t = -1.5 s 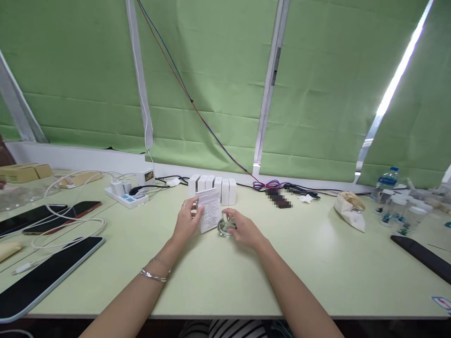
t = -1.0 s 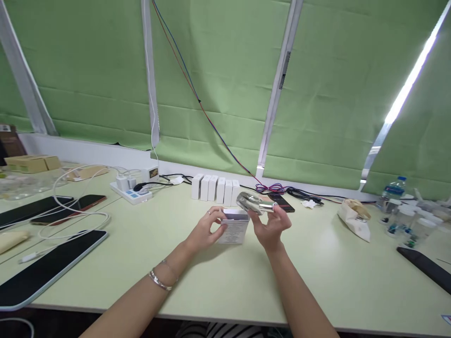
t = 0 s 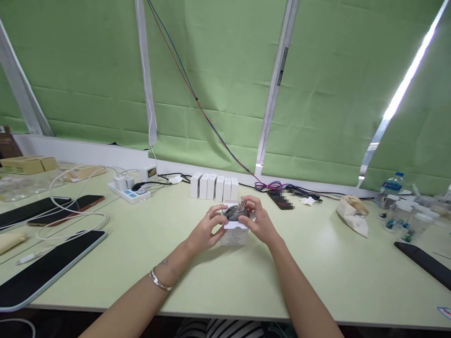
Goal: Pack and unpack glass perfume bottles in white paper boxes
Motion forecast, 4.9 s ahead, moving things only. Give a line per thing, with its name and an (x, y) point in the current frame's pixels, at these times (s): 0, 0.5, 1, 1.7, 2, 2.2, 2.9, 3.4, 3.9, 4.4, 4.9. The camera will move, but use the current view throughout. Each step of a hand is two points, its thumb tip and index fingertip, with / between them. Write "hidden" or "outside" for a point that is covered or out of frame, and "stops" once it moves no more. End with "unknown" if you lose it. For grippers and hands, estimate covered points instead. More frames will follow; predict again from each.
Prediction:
left hand: (222, 226)/(226, 226) (223, 226)/(232, 218) (224, 225)/(227, 209) (224, 224)/(226, 209) (224, 224)/(226, 209) (224, 224)/(226, 209) (223, 224)/(227, 221) (222, 223)/(225, 221) (223, 222)/(219, 212) (224, 223)/(225, 219) (223, 223)/(223, 219)
right hand: (241, 217)/(243, 200) (241, 215)/(241, 209) (241, 212)/(233, 215) (262, 201)/(253, 202) (248, 212)/(246, 205) (248, 214)/(246, 206) (243, 215)/(240, 219) (241, 216)/(244, 216) (241, 216)/(242, 218) (247, 206)/(245, 218) (244, 211)/(244, 211)

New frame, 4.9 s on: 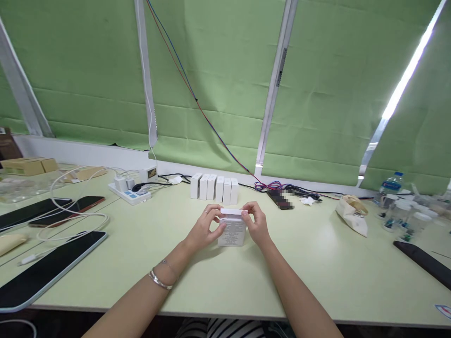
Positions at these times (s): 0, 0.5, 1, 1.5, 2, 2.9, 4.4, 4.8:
white paper perfume box: (232, 229) (231, 229) (231, 229) (231, 230) (231, 230) (249, 206) (239, 192) (239, 192)
left hand: (223, 223)/(223, 219) (223, 223)/(221, 219) (223, 223)/(221, 219) (219, 219)/(225, 217) (219, 220)/(225, 221) (220, 233)/(222, 221) (223, 209)/(225, 196) (223, 208)/(225, 196)
right hand: (244, 211)/(244, 212) (243, 215)/(242, 217) (243, 216)/(242, 218) (242, 218)/(241, 219) (241, 220)/(237, 219) (245, 218)/(253, 209) (235, 202)/(239, 200) (237, 202)/(238, 201)

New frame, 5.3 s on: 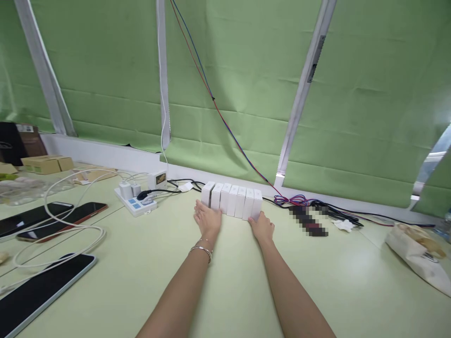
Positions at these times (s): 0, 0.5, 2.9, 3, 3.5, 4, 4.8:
white paper perfume box: (207, 194) (210, 194) (204, 193) (206, 196) (260, 250) (250, 253) (253, 248)
left hand: (218, 210)/(197, 201) (222, 208)/(206, 197) (200, 196)/(199, 182) (202, 197)/(201, 181) (246, 248)/(252, 229) (247, 237)/(243, 229) (250, 249)/(253, 233)
right hand: (251, 218)/(257, 216) (253, 217)/(256, 213) (416, 202)/(414, 194) (335, 198)/(334, 196) (258, 255)/(262, 234) (248, 255)/(258, 230) (252, 254)/(253, 226)

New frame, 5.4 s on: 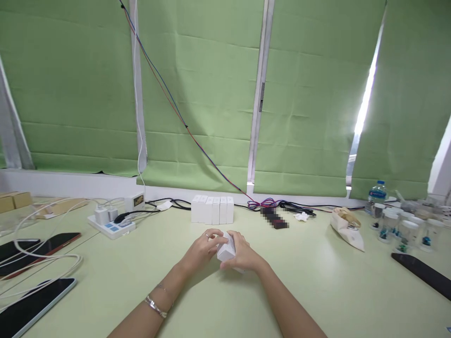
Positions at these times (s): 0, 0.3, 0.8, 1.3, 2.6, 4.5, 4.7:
white paper perfume box: (227, 249) (224, 244) (225, 250) (225, 248) (224, 247) (239, 251) (240, 251)
round glass perfume bottle: hidden hidden hidden hidden hidden (218, 246) (208, 243)
white cardboard box insert: hidden hidden hidden hidden (220, 244) (203, 259) (204, 260)
left hand: (215, 246)/(227, 245) (218, 237)/(222, 228) (221, 248)/(224, 237) (213, 245)/(216, 242) (226, 242)/(222, 251) (204, 254)/(204, 248) unknown
right hand: (222, 268)/(225, 233) (223, 262)/(225, 228) (228, 262)/(220, 234) (229, 260)/(223, 232) (227, 255)/(224, 229) (243, 269)/(241, 238) (243, 269)/(241, 238)

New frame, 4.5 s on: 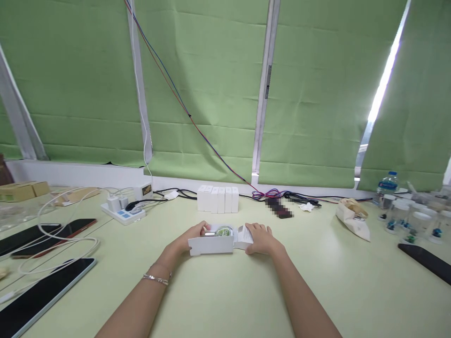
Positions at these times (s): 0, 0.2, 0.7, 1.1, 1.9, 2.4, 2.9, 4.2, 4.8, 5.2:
white paper perfume box: (244, 238) (244, 238) (244, 238) (246, 234) (236, 224) (236, 222) (233, 211) (232, 213) (257, 204) (226, 223)
round glass perfume bottle: (223, 233) (214, 230) (190, 222) (184, 219) (179, 224) stops
right hand: (247, 254)/(246, 225) (248, 254)/(246, 225) (247, 253)/(245, 226) (248, 246)/(252, 221) (245, 214)/(244, 218) (244, 214)/(246, 216) (239, 218)/(239, 210) (236, 220)/(237, 218) (257, 211)/(261, 207) (238, 224)/(236, 220)

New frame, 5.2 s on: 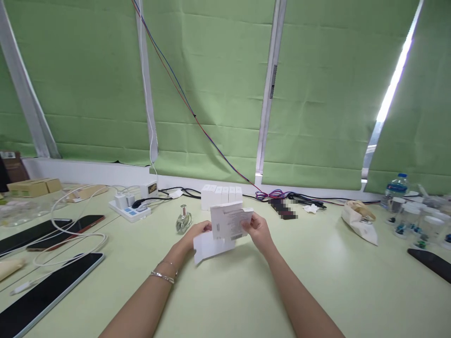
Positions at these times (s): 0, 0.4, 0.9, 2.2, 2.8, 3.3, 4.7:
white paper perfume box: (230, 222) (213, 239) (218, 247) (164, 260) (162, 253) (149, 247) (149, 247)
round glass perfume bottle: (183, 222) (183, 222) (183, 222) (183, 222) (183, 222) (185, 221) (231, 246)
white cardboard box insert: (218, 234) (219, 227) (225, 229) (190, 250) (184, 248) stops
right hand: (242, 223)/(239, 220) (237, 241)/(225, 240) (237, 241)/(228, 242) (246, 233)/(239, 238) (240, 258)/(236, 253) (240, 247)/(235, 250) (251, 234)/(249, 232)

